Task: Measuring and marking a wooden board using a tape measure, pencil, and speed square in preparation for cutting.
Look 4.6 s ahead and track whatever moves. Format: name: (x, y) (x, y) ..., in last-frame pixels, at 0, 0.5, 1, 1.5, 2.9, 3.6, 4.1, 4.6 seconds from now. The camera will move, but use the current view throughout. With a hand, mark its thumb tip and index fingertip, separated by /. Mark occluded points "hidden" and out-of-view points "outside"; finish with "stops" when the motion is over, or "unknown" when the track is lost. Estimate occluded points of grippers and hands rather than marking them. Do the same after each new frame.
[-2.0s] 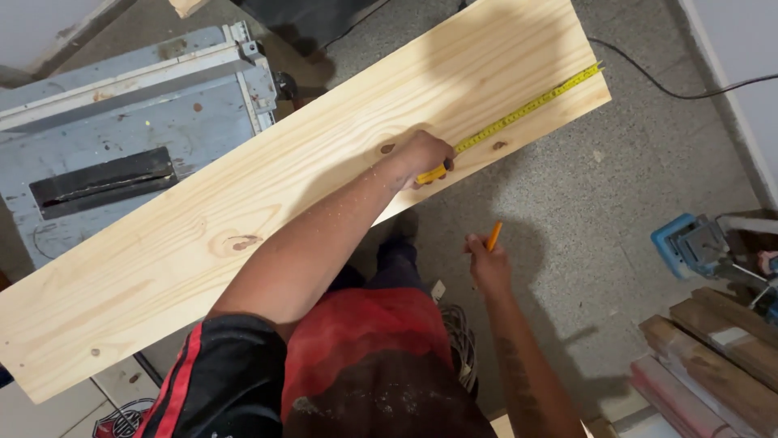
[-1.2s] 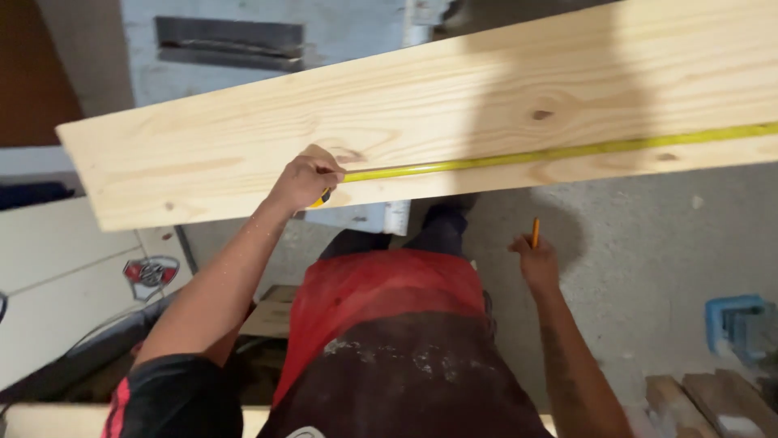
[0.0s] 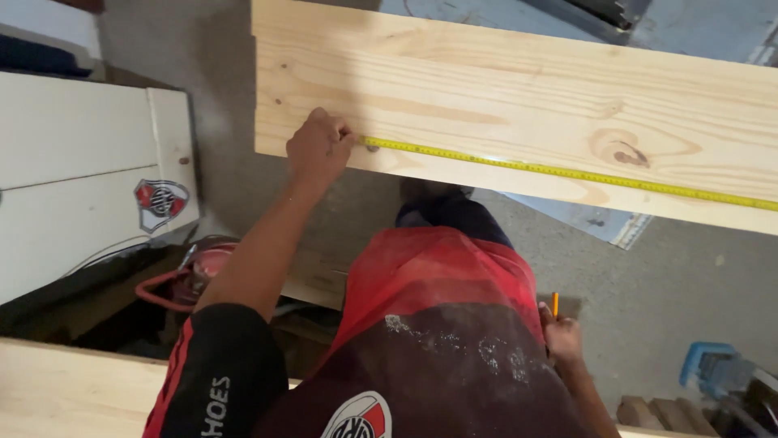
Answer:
yellow tape measure: (340, 140) (310, 144) (297, 141) (254, 134) (230, 148) (238, 160) (270, 186) (374, 214)
orange carpenter pencil: (556, 307) (551, 269) (505, 247) (455, 191) (536, 186) (555, 189) (659, 268) (563, 258)
left hand: (350, 138)/(347, 143) (327, 140)/(324, 144) (313, 139)/(303, 148) (269, 131)/(262, 141) (251, 135)/(242, 142) (259, 147)/(255, 157) (287, 188)/(287, 187) (372, 191)/(360, 194)
right hand: (543, 310)/(539, 317) (536, 255)/(531, 277) (494, 240)/(498, 258) (475, 200)/(471, 158) (552, 201)/(574, 176) (569, 200)/(589, 179) (658, 248)/(656, 249) (555, 244)/(541, 233)

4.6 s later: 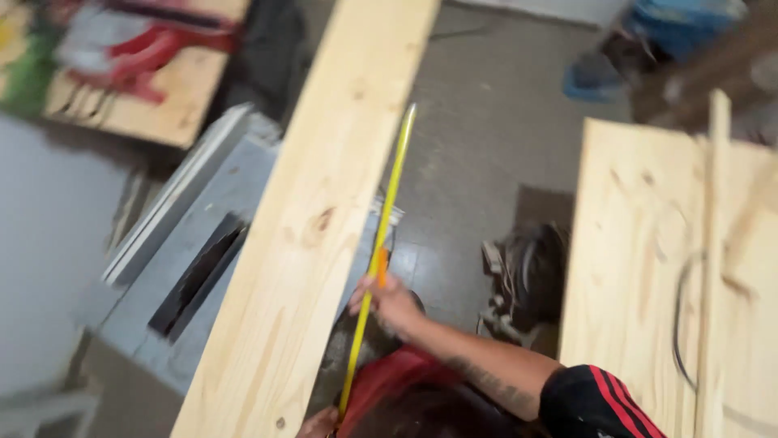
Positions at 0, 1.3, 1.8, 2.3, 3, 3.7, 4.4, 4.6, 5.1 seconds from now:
yellow tape measure: (333, 426) hidden (459, 237) (465, 76) hidden hidden hidden hidden hidden
orange carpenter pencil: (382, 269) hidden hidden hidden (456, 18) (439, 11) (427, 2) stops
right hand: (366, 278)/(360, 285) outside unknown

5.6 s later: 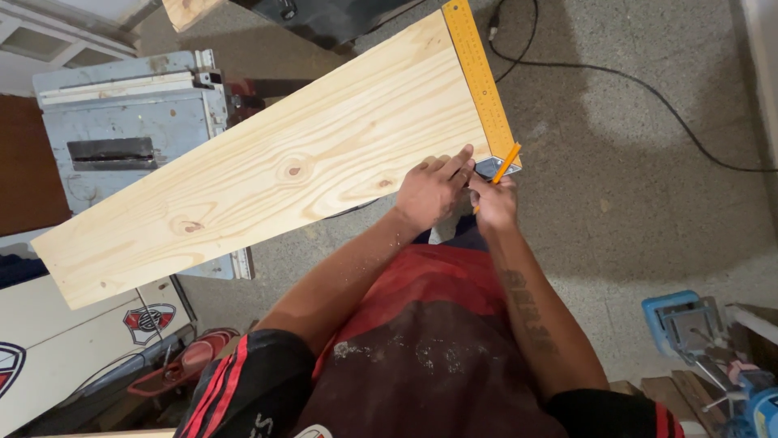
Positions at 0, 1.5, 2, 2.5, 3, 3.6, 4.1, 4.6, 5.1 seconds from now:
yellow tape measure: hidden hidden hidden (393, 269) (253, 254) (186, 248) (180, 216) (163, 223) (163, 223)
orange carpenter pencil: (501, 173) (502, 165) (563, 181) (541, 192) (518, 158) (387, 235) (352, 251) (328, 272) (336, 260)
yellow try square with metal handle: (481, 85) (478, 81) (554, 101) (512, 104) (471, 78) (354, 171) (322, 187) (320, 203) (309, 195)
long pine board: (237, 185) (237, 185) (237, 185) (237, 185) (241, 193) (186, 195) (148, 201) stops
left hand: (464, 186)/(472, 162) (464, 184)/(466, 167) (406, 226)/(407, 197) (400, 282)/(390, 268) (234, 258)/(237, 268) (161, 255)/(141, 256) (161, 225)/(150, 220) (242, 290)/(249, 264) (279, 272)/(307, 248)
right hand: (463, 168)/(475, 177) (471, 165)/(474, 179) (524, 183)/(542, 183) (513, 194)/(528, 192) (482, 167)/(491, 145) (371, 236)/(377, 229) (334, 244)/(338, 241) (310, 266)/(311, 273) (317, 259)/(322, 261)

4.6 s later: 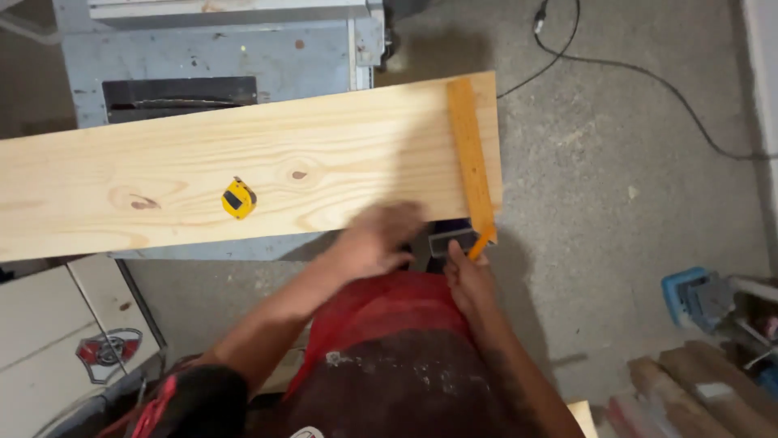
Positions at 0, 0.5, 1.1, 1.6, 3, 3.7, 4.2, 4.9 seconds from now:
orange carpenter pencil: (480, 245) (501, 228) (544, 212) (541, 193) (526, 217) (501, 225) hidden hidden
yellow try square with metal handle: (470, 164) (487, 147) (495, 149) (491, 141) (448, 155) (441, 156) (442, 219) (456, 215)
left hand: (421, 262)/(423, 231) (463, 239)/(491, 209) (466, 236)/(502, 200) (464, 229)/(498, 193) (421, 239)/(451, 201) (418, 245)/(439, 203) (418, 256)/(441, 206) (419, 255)/(442, 214)
right hand: (452, 240)/(454, 249) (476, 228)/(479, 231) (509, 209)/(509, 205) (510, 195)/(509, 193) (523, 212)/(503, 217) (482, 230)/(476, 230) unknown

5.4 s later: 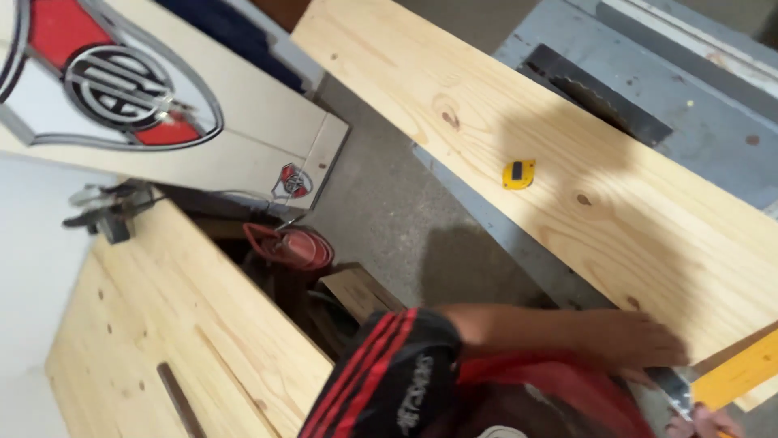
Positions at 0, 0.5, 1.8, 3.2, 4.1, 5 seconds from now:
orange carpenter pencil: hidden (705, 396) (586, 326) (584, 324) (644, 314) (717, 314)
yellow try square with metal handle: (733, 376) (684, 299) (610, 273) (603, 285) (639, 262) (738, 271)
left hand: (656, 391)/(686, 365) (599, 351)/(609, 339) (511, 290)/(530, 278) (507, 296)/(521, 284) (556, 312)/(564, 302) (537, 211)/(543, 177)
right hand: (704, 406)/(696, 418) (652, 368)/(642, 372) (558, 315)/(553, 316) (562, 307)/(552, 309) (617, 316)/(606, 328) (673, 307)/(671, 316)

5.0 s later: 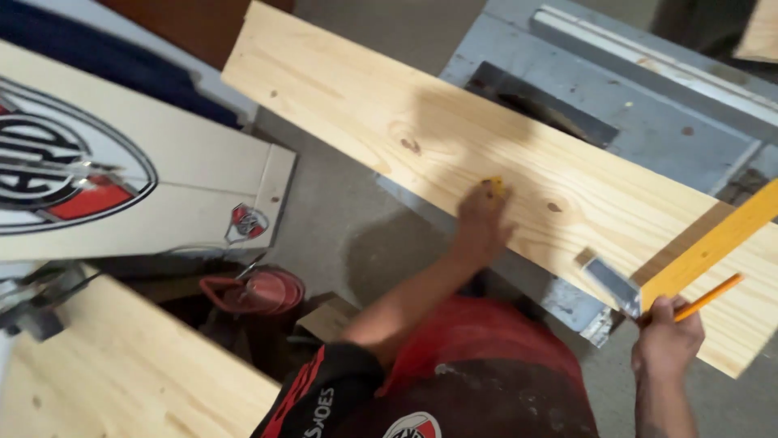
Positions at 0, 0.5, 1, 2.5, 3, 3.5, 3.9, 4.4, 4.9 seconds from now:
yellow tape measure: (492, 189) (498, 241) (527, 292) (370, 133) (338, 126) (323, 124) (325, 123) stops
orange carpenter pencil: (700, 302) (689, 193) (566, 267) hidden (548, 252) (546, 249) (556, 255) stops
yellow try square with metal handle: (703, 253) (672, 178) (663, 175) (663, 175) hidden hidden hidden hidden hidden
left hand: (516, 227)/(517, 194) (506, 249)/(502, 232) (533, 317)/(534, 262) (382, 133)/(383, 132) (330, 112)/(332, 117) (315, 109)/(314, 115) (314, 107)/(317, 115) (314, 110)/(319, 115) (313, 110)/(309, 114)
right hand: (659, 301)/(660, 311) (665, 193)/(664, 196) (556, 280)/(543, 276) unknown

